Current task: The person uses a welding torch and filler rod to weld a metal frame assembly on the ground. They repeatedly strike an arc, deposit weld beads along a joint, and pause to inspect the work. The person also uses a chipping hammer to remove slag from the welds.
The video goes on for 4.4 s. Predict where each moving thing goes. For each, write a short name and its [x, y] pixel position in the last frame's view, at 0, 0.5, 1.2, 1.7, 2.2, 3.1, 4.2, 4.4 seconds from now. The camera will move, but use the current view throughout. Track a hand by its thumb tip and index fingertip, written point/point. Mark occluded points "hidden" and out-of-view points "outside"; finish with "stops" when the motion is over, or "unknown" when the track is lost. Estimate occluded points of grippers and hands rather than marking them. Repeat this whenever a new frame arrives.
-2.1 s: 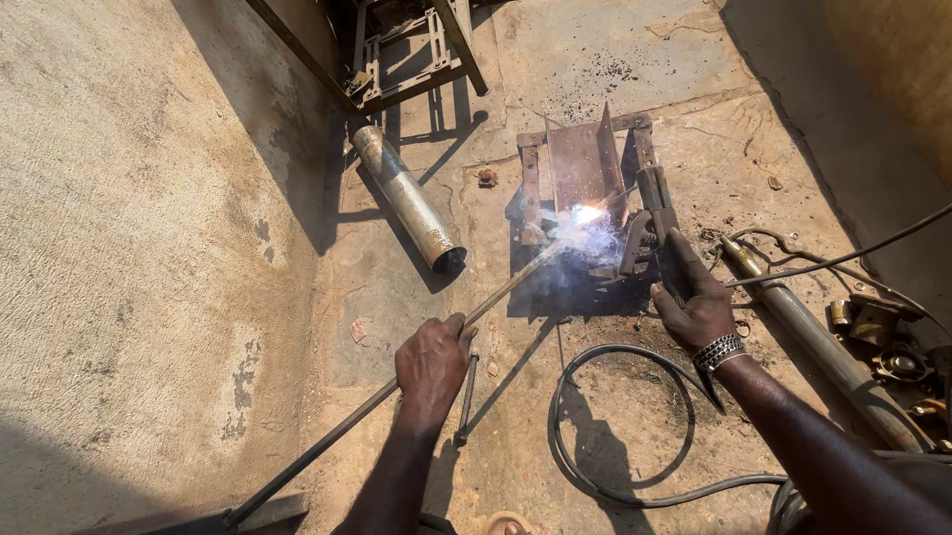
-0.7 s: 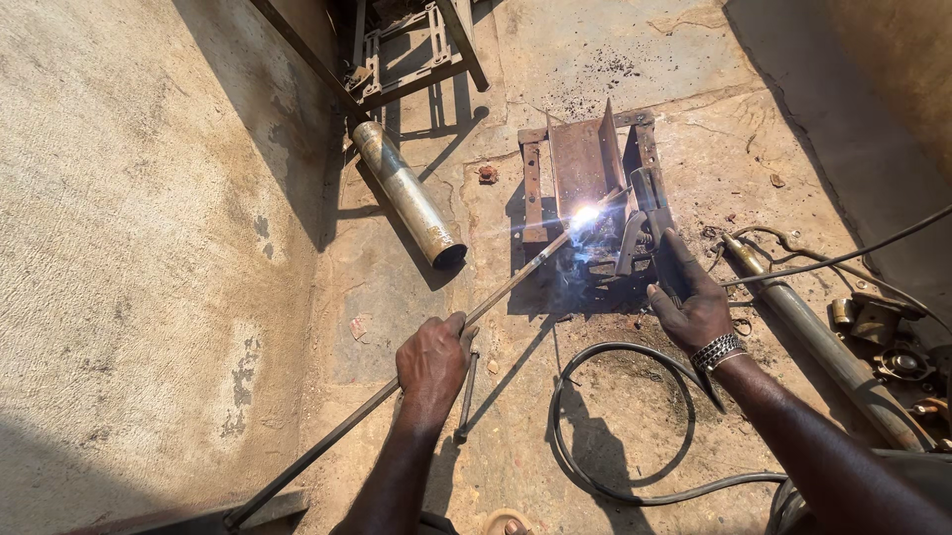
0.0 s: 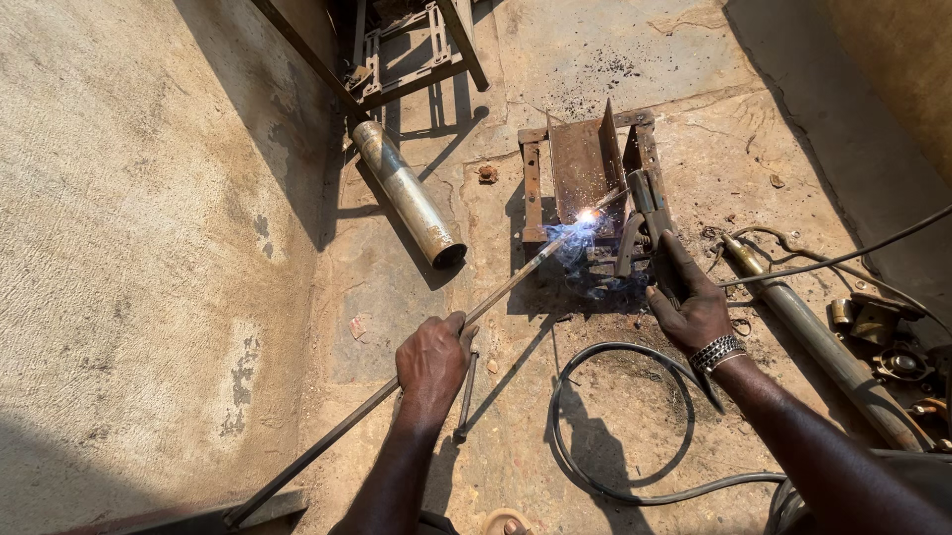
long metal rod with forked end: [474, 314] [473, 315] [475, 317] [473, 317] [472, 316] [467, 321] [455, 324] [454, 327]
welding electrode holder with cable: [656, 238] [654, 239] [664, 235] [661, 237] [694, 222] [786, 265] [769, 266] [769, 264]
right hand: [650, 291]/[669, 232] [650, 293]/[667, 233] [655, 289]/[676, 228] [653, 292]/[674, 231] [675, 273]/[729, 212] [773, 283]/[770, 277] [754, 287]/[755, 272] [755, 287]/[753, 272]

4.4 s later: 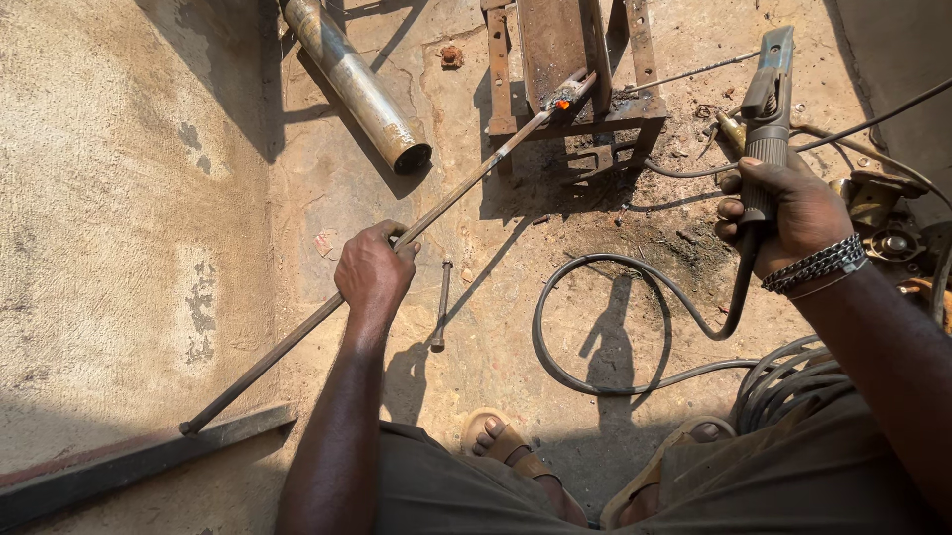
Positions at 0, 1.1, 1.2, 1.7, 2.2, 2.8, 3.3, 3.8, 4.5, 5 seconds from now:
long metal rod with forked end: [414, 232] [425, 241] [427, 242] [421, 242] [412, 213] [412, 210] [419, 206] stops
welding electrode holder with cable: [766, 134] [758, 137] [746, 134] [690, 104] [633, 78] [620, 83] [619, 85] [622, 93] stops
left hand: [417, 247]/[405, 234] [423, 240]/[422, 251] [426, 245]/[423, 257] [420, 250]/[417, 255] [411, 225]/[403, 219] [409, 222]/[406, 217] [418, 220]/[413, 220] stops
right hand: [747, 163]/[746, 146] [738, 165]/[739, 149] [728, 165]/[728, 148] [668, 158]/[721, 82] [616, 149]/[650, 68] [617, 155]/[640, 73] [617, 154]/[635, 75] [619, 160]/[640, 84] stops

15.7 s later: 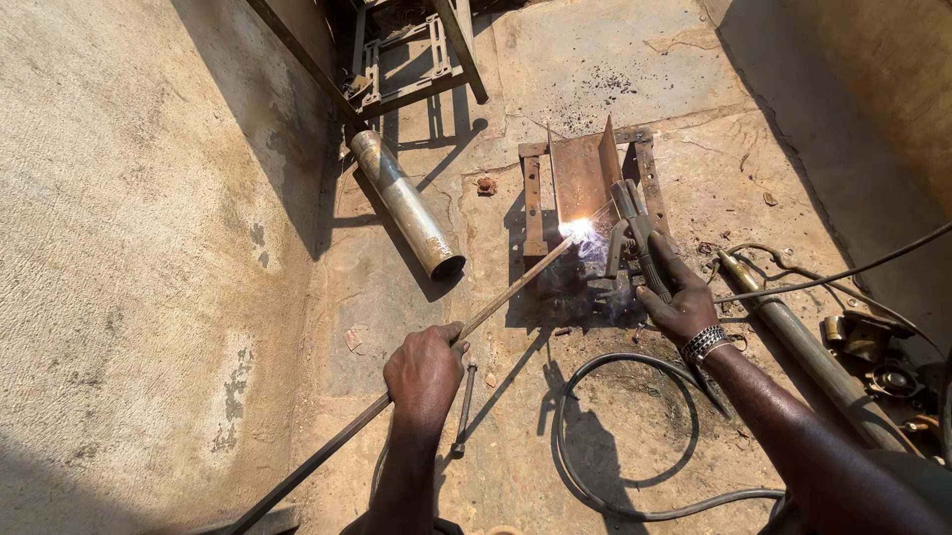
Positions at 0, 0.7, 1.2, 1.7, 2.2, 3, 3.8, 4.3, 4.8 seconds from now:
welding electrode holder with cable: [641, 242] [634, 248] [638, 249] [643, 248] [637, 252] [641, 251] [646, 241] [636, 250] [665, 236]
right hand: [637, 294]/[658, 232] [635, 300]/[652, 240] [638, 300]/[653, 239] [644, 297]/[658, 233] [633, 302]/[651, 239] [641, 301]/[655, 239] [643, 297]/[660, 233] [638, 300]/[650, 239] [651, 286]/[683, 233]

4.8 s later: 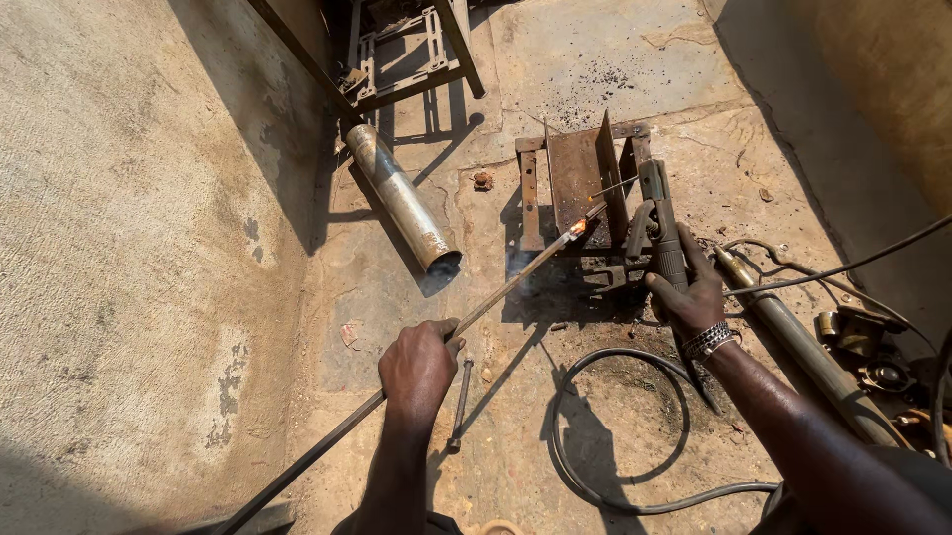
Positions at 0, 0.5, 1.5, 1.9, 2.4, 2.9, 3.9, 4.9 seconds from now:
long metal rod with forked end: [460, 327] [459, 337] [456, 341] [456, 341] [459, 338] [459, 348] [479, 353] [476, 345]
welding electrode holder with cable: [663, 230] [734, 246] [746, 255] [745, 256] [742, 259] [738, 264] [682, 250] [637, 241]
left hand: [463, 342]/[456, 325] [464, 347]/[457, 334] [465, 353]/[454, 330] [463, 357]/[453, 335] [466, 353]/[458, 330] [471, 359]/[457, 341] [480, 361]/[475, 344] [473, 354]/[476, 352]
right hand: [650, 281]/[682, 228] [721, 290]/[722, 273] [736, 308]/[737, 285] [737, 306]/[736, 285] [734, 306]/[737, 289] [731, 310]/[731, 292] [673, 293]/[710, 237] [629, 279]/[654, 228]

